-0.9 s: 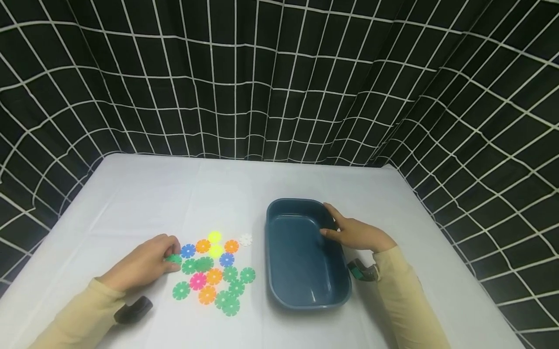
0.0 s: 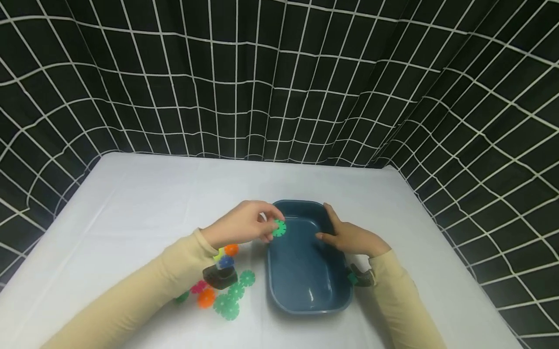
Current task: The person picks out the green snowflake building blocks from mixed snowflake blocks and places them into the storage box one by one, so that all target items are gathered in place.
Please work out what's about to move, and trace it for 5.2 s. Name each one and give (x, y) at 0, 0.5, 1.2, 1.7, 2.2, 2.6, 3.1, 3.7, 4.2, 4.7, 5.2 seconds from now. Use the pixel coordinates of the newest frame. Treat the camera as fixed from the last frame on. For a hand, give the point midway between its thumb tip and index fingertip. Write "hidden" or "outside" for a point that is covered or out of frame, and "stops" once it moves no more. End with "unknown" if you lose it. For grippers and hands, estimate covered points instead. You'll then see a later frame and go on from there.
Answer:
green snowflake block: (279, 228) (299, 264) (283, 288) stops
green snowflake block: (247, 278) (247, 278) (247, 278) (247, 278) (247, 278) (247, 278) (248, 277) (247, 269) (276, 227) (286, 245) (285, 265)
left hand: (285, 226) (306, 261) (294, 283) (296, 280) (265, 245) (249, 267) (255, 280) (251, 270) (283, 226) (295, 240) (292, 264)

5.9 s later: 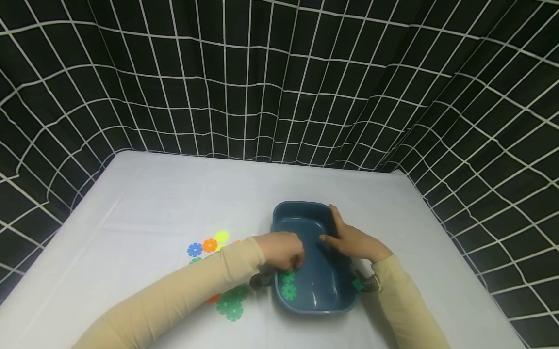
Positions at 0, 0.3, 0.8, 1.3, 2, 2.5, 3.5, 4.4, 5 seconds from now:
green snowflake block: (213, 262) (213, 262) (213, 262) (213, 262) (213, 262) (214, 263) (273, 212) (291, 251) (288, 260)
left hand: (301, 269) (303, 249) (227, 246) (217, 268) (221, 257) (220, 268) (278, 210) (300, 248) (299, 256)

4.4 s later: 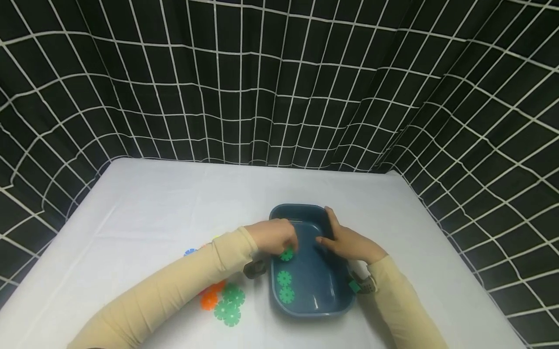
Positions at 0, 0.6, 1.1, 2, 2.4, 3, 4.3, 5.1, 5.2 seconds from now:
green snowflake block: (286, 253) (284, 262) stops
green snowflake block: (192, 271) (192, 271) (192, 271) (192, 271) (192, 271) (195, 272) (247, 219) (287, 223) (289, 227)
left hand: (295, 250) (295, 258) (297, 259) (235, 242) (205, 264) (204, 276) (254, 219) (294, 221) (297, 224)

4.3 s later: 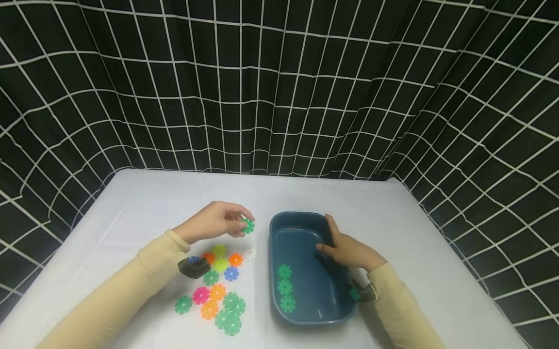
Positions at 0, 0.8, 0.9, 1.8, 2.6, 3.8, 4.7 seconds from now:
green snowflake block: (247, 226) (287, 230) (289, 233) (283, 258) stops
green snowflake block: (211, 277) (211, 277) (211, 277) hidden hidden (211, 276) (257, 227)
left hand: (253, 225) (294, 227) (296, 230) (294, 257) (292, 243) (220, 280) (265, 227)

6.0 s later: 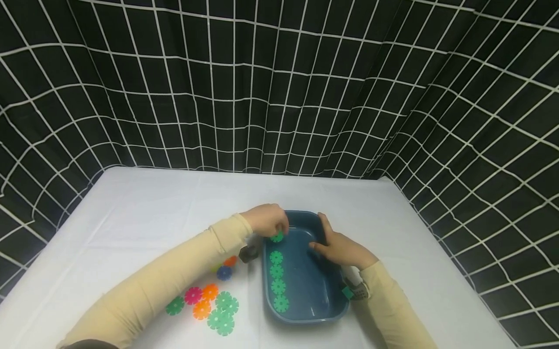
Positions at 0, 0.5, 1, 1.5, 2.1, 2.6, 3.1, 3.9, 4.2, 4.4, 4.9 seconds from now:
green snowflake block: (277, 235) (273, 243) stops
green snowflake block: (175, 305) (175, 305) (175, 305) (175, 305) (175, 305) (177, 294) (191, 258) (275, 231) (289, 249) (295, 265) (296, 293)
left hand: (285, 233) (285, 241) (287, 243) (256, 236) (187, 303) (187, 296) (196, 254) (279, 227) (294, 244) (301, 259) (304, 286)

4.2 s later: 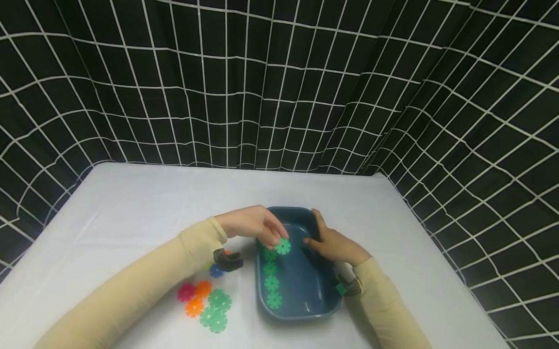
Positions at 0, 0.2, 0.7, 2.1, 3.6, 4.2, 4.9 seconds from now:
green snowflake block: (283, 246) (288, 262) (289, 290) (290, 297) stops
green snowflake block: (217, 297) (217, 297) (217, 297) (217, 297) (217, 297) (215, 296) (264, 275)
left hand: (288, 242) (295, 256) (297, 283) (277, 242) (216, 292) (224, 303) (267, 270)

